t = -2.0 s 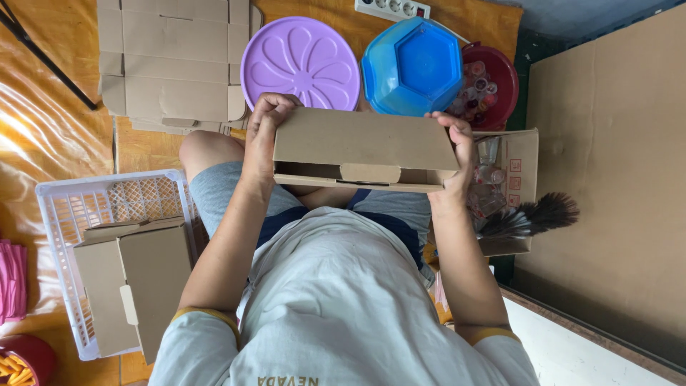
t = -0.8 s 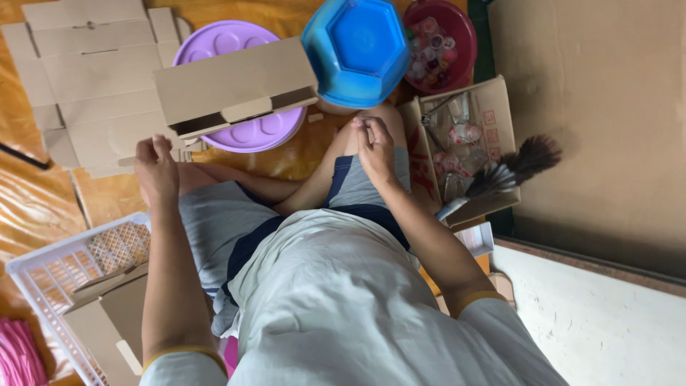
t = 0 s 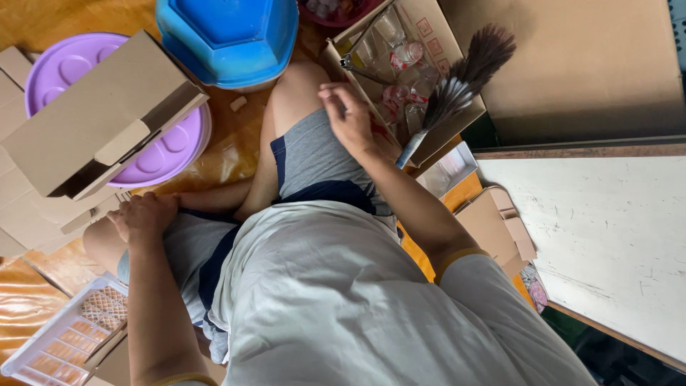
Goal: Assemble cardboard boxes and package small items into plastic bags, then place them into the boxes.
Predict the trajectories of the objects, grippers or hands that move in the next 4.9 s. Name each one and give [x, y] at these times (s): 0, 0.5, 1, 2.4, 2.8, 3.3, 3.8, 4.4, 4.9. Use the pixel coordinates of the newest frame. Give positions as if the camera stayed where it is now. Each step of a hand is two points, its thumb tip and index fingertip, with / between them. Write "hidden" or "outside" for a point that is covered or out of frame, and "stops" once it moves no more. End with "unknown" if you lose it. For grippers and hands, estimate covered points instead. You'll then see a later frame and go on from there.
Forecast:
clear Vit water cup with red label: hidden hidden hidden [398, 80] [321, 123] [277, 188] [268, 159] [259, 160] [261, 157]
left hand: [172, 192]/[150, 197] [165, 195]/[150, 200] [168, 193]/[155, 200] [200, 196]/[188, 187] [260, 189]/[245, 148] [237, 200]/[267, 157] [279, 184]/[256, 137] [264, 186]/[233, 135] [266, 182]/[231, 137]
right hand: [324, 96]/[320, 93] [371, 96]/[382, 107] [382, 86]/[402, 91] [385, 96]/[419, 67] [317, 146]/[352, 92] [288, 208]/[287, 138] [290, 180]/[283, 112] [280, 181]/[281, 115] [279, 178]/[276, 118]

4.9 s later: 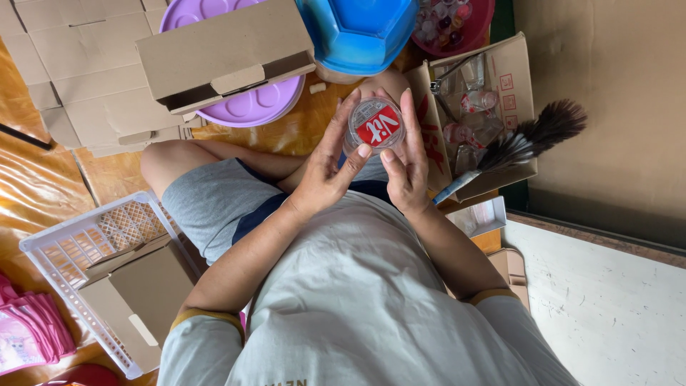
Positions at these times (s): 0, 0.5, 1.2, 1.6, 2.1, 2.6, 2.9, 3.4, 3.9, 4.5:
folded brown cardboard box with lid: [226, 56] [226, 56] [226, 56] [226, 56] [226, 56] [226, 56] [232, 51] [242, 47] [240, 51] [236, 49]
clear Vit water cup with red label: [375, 124] [372, 127] [366, 127] [356, 120] [352, 117] [355, 116] [330, 111] [263, 62] [267, 55] [264, 50]
left hand: [368, 148]/[356, 98] [370, 143]/[359, 100] [359, 131]/[359, 110] [345, 116]/[338, 97] [344, 116]/[336, 96] [255, 103]/[246, 68] [187, 76]/[199, 62] [190, 43]/[190, 39] [185, 42]/[190, 38] [180, 47]/[189, 38]
right hand: [384, 148]/[406, 94] [382, 143]/[389, 104] [380, 137]/[376, 113] [350, 146]/[391, 92] [340, 146]/[382, 92] [348, 132]/[364, 98] [336, 110]/[321, 96] [265, 83]/[261, 38] [277, 65]/[262, 37] [260, 65]/[259, 21]

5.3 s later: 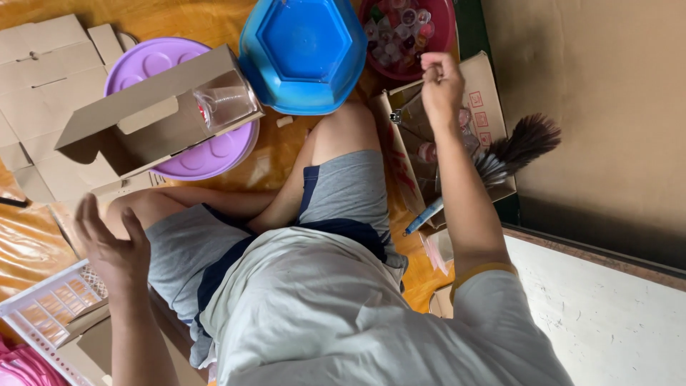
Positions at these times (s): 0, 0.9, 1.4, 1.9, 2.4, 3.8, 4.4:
small jelly cup: hidden hidden hidden hidden hidden [382, 60] [358, 92]
left hand: [119, 210]/[91, 196] [167, 222]/[165, 215] [168, 219]/[166, 213] [168, 219]/[165, 214] [168, 220]/[164, 215] [173, 219]/[169, 217] [178, 214]/[163, 210]
right hand: [432, 72]/[422, 60] [412, 55]/[403, 50] [405, 53]/[400, 57] [385, 60]/[394, 60] [376, 47]/[387, 61] [367, 69]/[378, 59] [350, 85]/[351, 81]

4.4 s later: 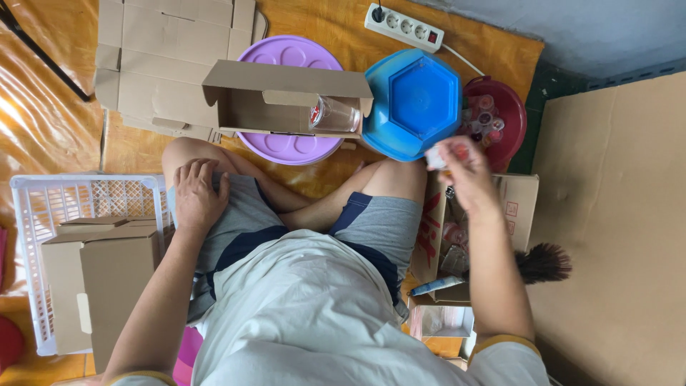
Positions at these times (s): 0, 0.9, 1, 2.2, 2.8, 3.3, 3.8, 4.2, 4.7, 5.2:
small clear plastic zip bag: hidden hidden hidden hidden hidden hidden hidden hidden [439, 323] [489, 325]
left hand: [227, 175]/[216, 165] [223, 171]/[215, 159] [216, 164]/[208, 151] [202, 102]/[185, 73] [196, 133]/[189, 133] [192, 124]/[178, 132] [186, 123]/[173, 130] [188, 122]/[175, 130] [188, 124]/[175, 132] [199, 141]/[189, 140]
right hand: [440, 148]/[442, 145] [354, 130]/[346, 127] [351, 147]/[345, 140] [411, 215]/[411, 209] [540, 295]/[531, 294] [439, 333]/[439, 340] [429, 333]/[425, 339] [431, 328]/[431, 333] [441, 339]/[437, 338] [496, 343]/[499, 340]

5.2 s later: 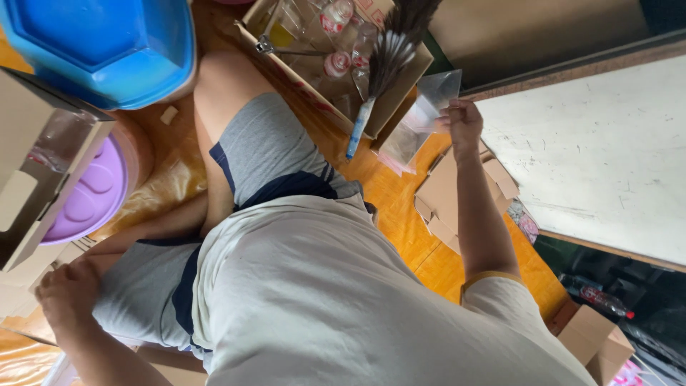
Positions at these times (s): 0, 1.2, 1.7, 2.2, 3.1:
small clear plastic zip bag: [432, 102] [171, 184] [156, 187] [161, 186] [184, 203]
left hand: [71, 263]/[70, 269] [126, 205]/[116, 192] [172, 188]/[171, 189] [173, 193]/[179, 191] [168, 202]/[165, 196]
right hand: [451, 109]/[449, 104] [202, 155]/[197, 150] [182, 197]/[175, 199] [184, 198]/[177, 196] [175, 181]/[169, 160]

